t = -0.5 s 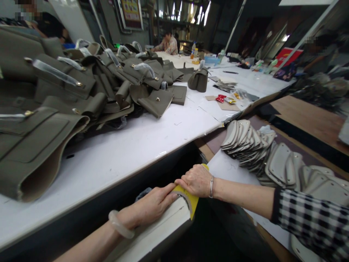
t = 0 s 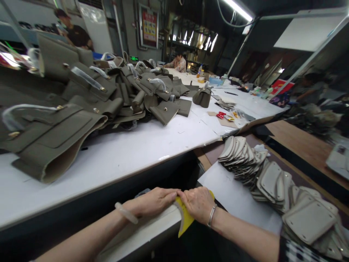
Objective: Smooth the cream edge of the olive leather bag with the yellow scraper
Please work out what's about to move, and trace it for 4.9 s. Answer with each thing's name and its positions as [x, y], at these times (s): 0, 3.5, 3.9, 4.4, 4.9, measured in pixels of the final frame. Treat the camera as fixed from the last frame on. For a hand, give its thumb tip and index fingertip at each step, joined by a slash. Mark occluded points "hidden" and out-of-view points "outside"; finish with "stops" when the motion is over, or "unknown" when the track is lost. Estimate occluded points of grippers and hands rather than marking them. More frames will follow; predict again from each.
yellow scraper with grey handle: [189, 213] [101, 220] [103, 221] [109, 222] [119, 228]
olive leather bag with cream edge: [147, 237] [134, 231] [129, 234] [131, 233] [140, 228]
left hand: [179, 194]/[183, 198] [90, 227]/[102, 221] [92, 250]/[85, 232] [89, 254]/[89, 236] [86, 251]/[100, 230]
right hand: [179, 191]/[186, 202] [74, 254]/[94, 223] [73, 252]/[95, 222] [77, 252]/[99, 222] [90, 249]/[112, 225]

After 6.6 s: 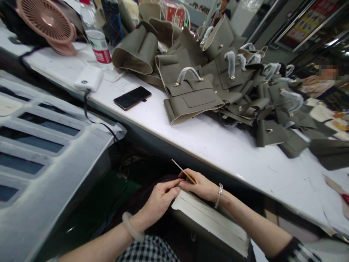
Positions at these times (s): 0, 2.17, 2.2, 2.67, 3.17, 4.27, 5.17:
yellow scraper with grey handle: [192, 179] [167, 225] [167, 225] [170, 223] [165, 225] [175, 226] [178, 225]
olive leather bag with cream edge: [210, 224] [213, 217] [213, 217] [213, 217] [213, 217] [217, 220] [217, 221]
right hand: [179, 184]/[179, 181] [173, 210]/[155, 204] [173, 210]/[155, 204] [175, 207]/[156, 204] [173, 208]/[153, 204] [175, 210]/[153, 222] [179, 208]/[158, 219]

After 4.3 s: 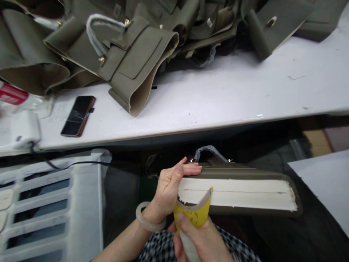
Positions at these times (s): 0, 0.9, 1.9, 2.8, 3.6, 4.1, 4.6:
yellow scraper with grey handle: [190, 223] [192, 231] outside [219, 252] outside outside [332, 82]
olive leather bag with cream edge: [237, 193] [237, 194] [232, 197] [234, 191] [233, 196] [219, 191] [218, 191]
left hand: [181, 164]/[201, 172] [183, 161]/[199, 165] [178, 208]/[178, 173] [179, 203]/[178, 168] [172, 192]/[179, 170] [177, 182]/[181, 166] unknown
right hand: [180, 212]/[169, 228] [183, 207]/[172, 223] [215, 228]/[205, 222] [211, 208]/[201, 207] [210, 218]/[202, 211] [342, 94]/[322, 103] [293, 107]/[284, 107]

